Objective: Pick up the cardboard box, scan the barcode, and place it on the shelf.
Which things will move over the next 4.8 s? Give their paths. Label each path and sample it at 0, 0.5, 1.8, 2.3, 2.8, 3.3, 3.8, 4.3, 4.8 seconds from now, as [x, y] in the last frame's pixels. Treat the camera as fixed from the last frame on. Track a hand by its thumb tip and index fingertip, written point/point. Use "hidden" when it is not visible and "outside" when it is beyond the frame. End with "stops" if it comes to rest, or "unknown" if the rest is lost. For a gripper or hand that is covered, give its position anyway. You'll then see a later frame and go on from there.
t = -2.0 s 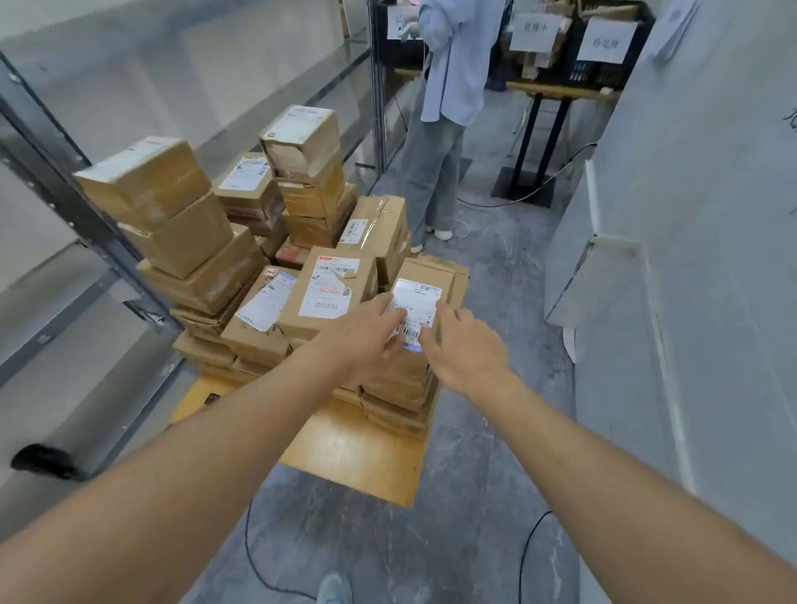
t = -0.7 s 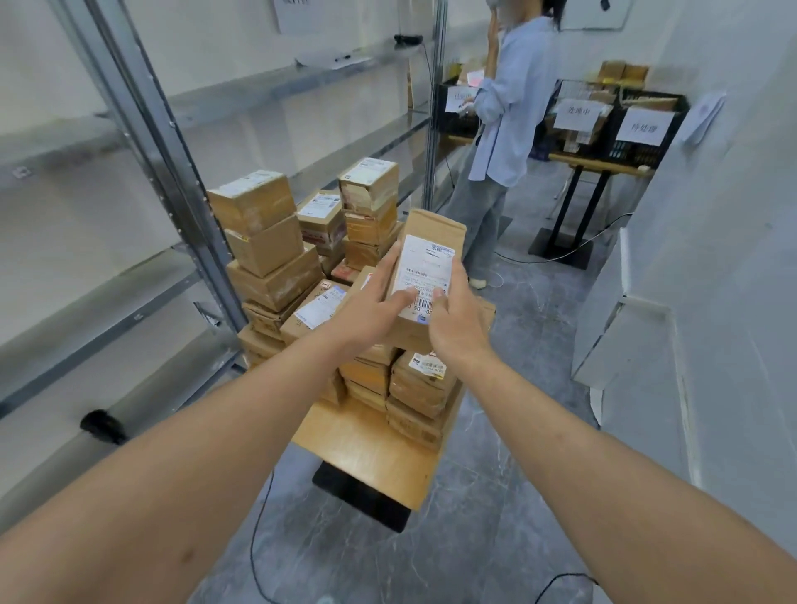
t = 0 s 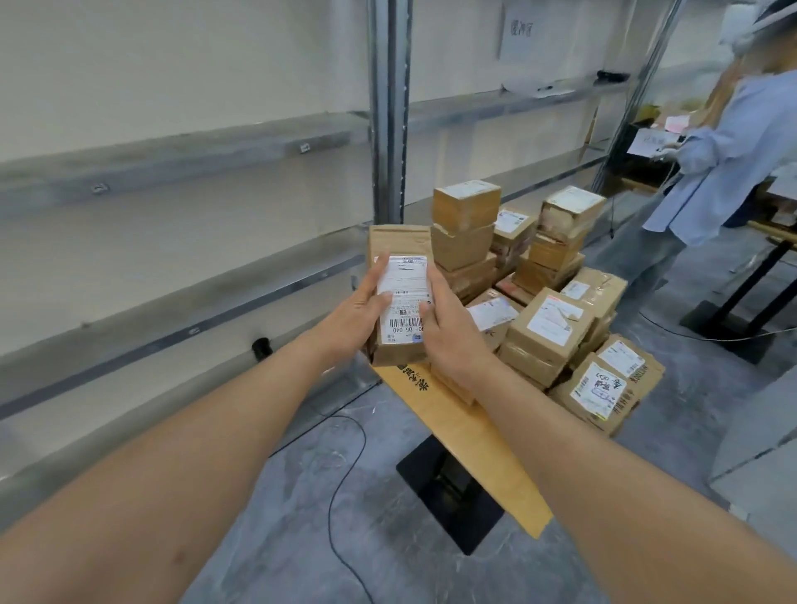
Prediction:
long narrow cardboard box with white label: [401, 294] [232, 317] [229, 369] [223, 366] [225, 366] [218, 370] [218, 383] [194, 386] [91, 368]
black corded barcode scanner: [261, 349] [261, 349] [261, 349] [259, 350] [259, 355] [259, 358] [258, 370] [243, 369] [172, 346]
left hand: [389, 289]/[388, 246] [224, 318]/[215, 274] [220, 373]/[209, 355] [214, 369]/[201, 354] [217, 369]/[206, 353] [210, 374]/[199, 356] [211, 391]/[200, 370] [188, 393]/[169, 364] [83, 379]/[42, 336]
right hand: [419, 298]/[423, 257] [250, 321]/[254, 288] [256, 357]/[262, 356] [252, 351]/[255, 338] [248, 355]/[257, 345] [246, 351]/[255, 346] [246, 362]/[253, 358] [229, 359]/[236, 353] [146, 339]/[156, 330]

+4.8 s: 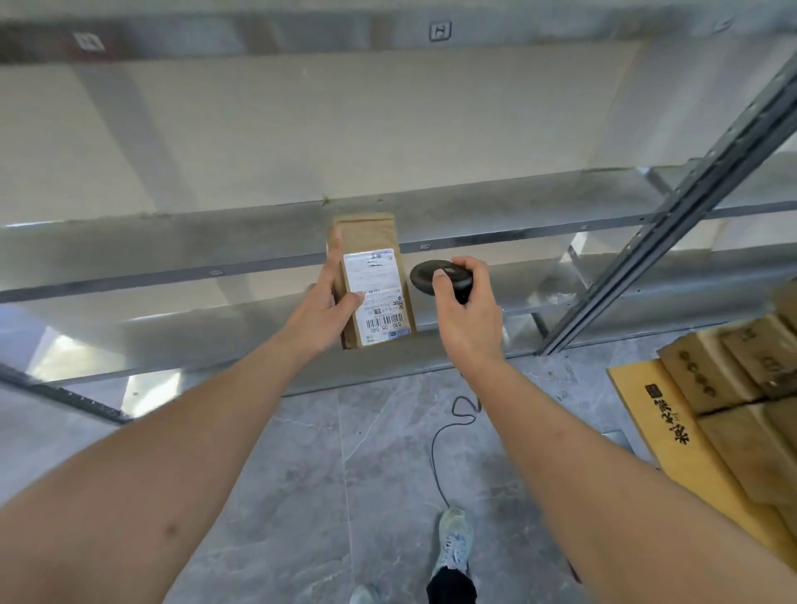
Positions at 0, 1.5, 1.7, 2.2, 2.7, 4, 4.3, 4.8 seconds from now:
long narrow cardboard box with white label: [372, 281] [247, 206] [159, 234] outside outside outside outside outside
black corded barcode scanner: [441, 279] [349, 199] [268, 207] [38, 226] outside outside outside outside
left hand: [360, 290]/[341, 227] [227, 204]/[180, 124] [139, 223]/[88, 155] outside outside outside outside outside
right hand: [443, 273]/[451, 262] [341, 184]/[353, 167] [256, 193]/[272, 177] [4, 215]/[41, 200] outside outside outside outside

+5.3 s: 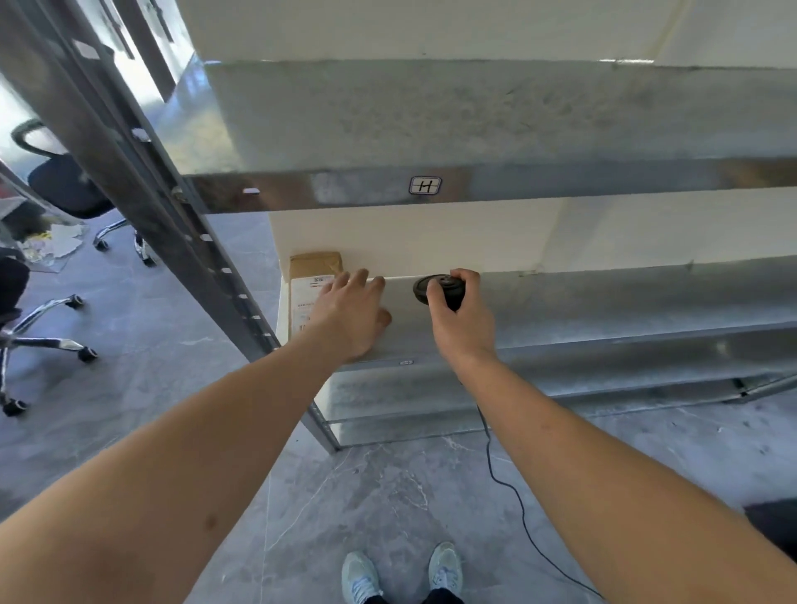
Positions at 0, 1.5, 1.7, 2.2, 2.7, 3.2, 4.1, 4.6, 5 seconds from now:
black corded barcode scanner: [440, 290] outside outside hidden hidden outside outside outside hidden
left hand: [385, 310]/[376, 281] outside outside outside outside outside outside outside outside
right hand: [436, 281]/[451, 271] outside outside unknown

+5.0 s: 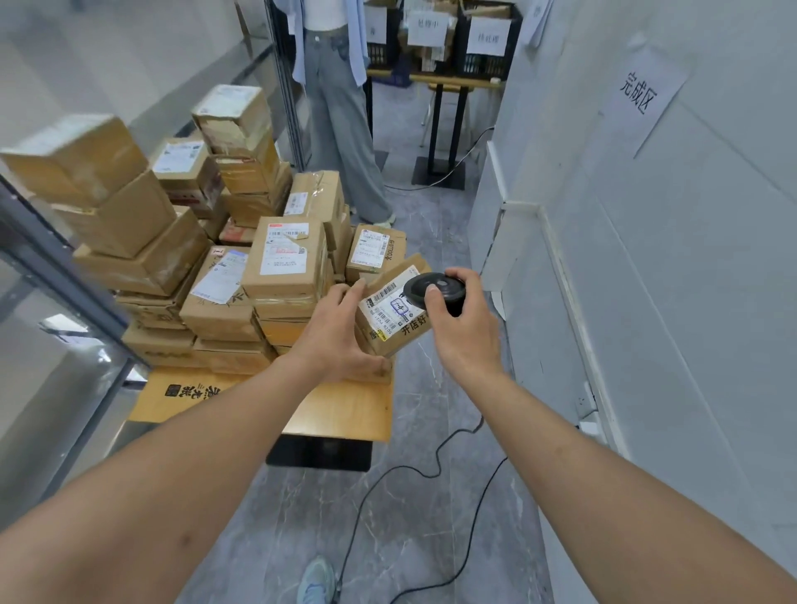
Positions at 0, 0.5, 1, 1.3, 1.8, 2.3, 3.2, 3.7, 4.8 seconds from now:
black corded barcode scanner: [435, 291] [438, 312] [197, 408] outside outside hidden hidden hidden hidden
small cardboard box with scribbled label: [396, 308] [386, 306] [184, 367] outside outside hidden hidden hidden hidden
left hand: [393, 365]/[359, 277] [376, 392]/[341, 274] [172, 511]/[69, 360] outside outside unknown
right hand: [436, 289]/[444, 277] [443, 305]/[448, 289] [187, 403]/[221, 365] outside outside unknown

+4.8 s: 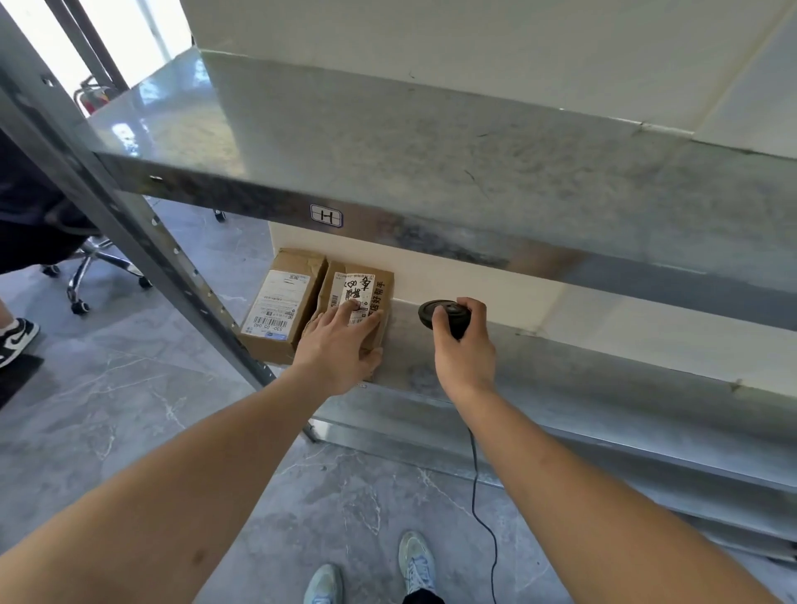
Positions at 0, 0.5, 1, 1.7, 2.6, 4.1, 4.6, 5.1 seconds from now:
black corded barcode scanner: [445, 316] [488, 334] outside hidden hidden hidden hidden hidden
left hand: [382, 346]/[379, 306] [408, 347]/[413, 308] [643, 498]/[657, 429] unknown
right hand: [443, 308]/[457, 301] [487, 325]/[507, 317] outside unknown

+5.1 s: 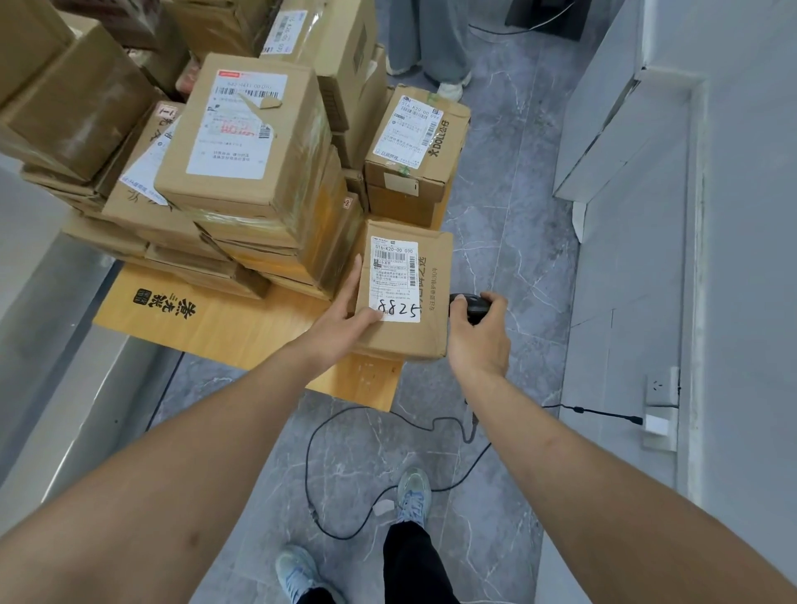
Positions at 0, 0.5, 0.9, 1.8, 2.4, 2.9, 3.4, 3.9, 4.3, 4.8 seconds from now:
black corded barcode scanner: [470, 306] [484, 322] [384, 413] outside outside hidden hidden hidden hidden outside
cardboard box marked 8825: [405, 290] [396, 326] [325, 426] outside outside outside hidden hidden outside outside
left hand: [381, 308]/[360, 253] [372, 350]/[353, 280] [294, 460]/[266, 377] outside outside unknown
right hand: [464, 296]/[478, 296] [484, 314]/[501, 312] [390, 404]/[403, 396] outside outside unknown

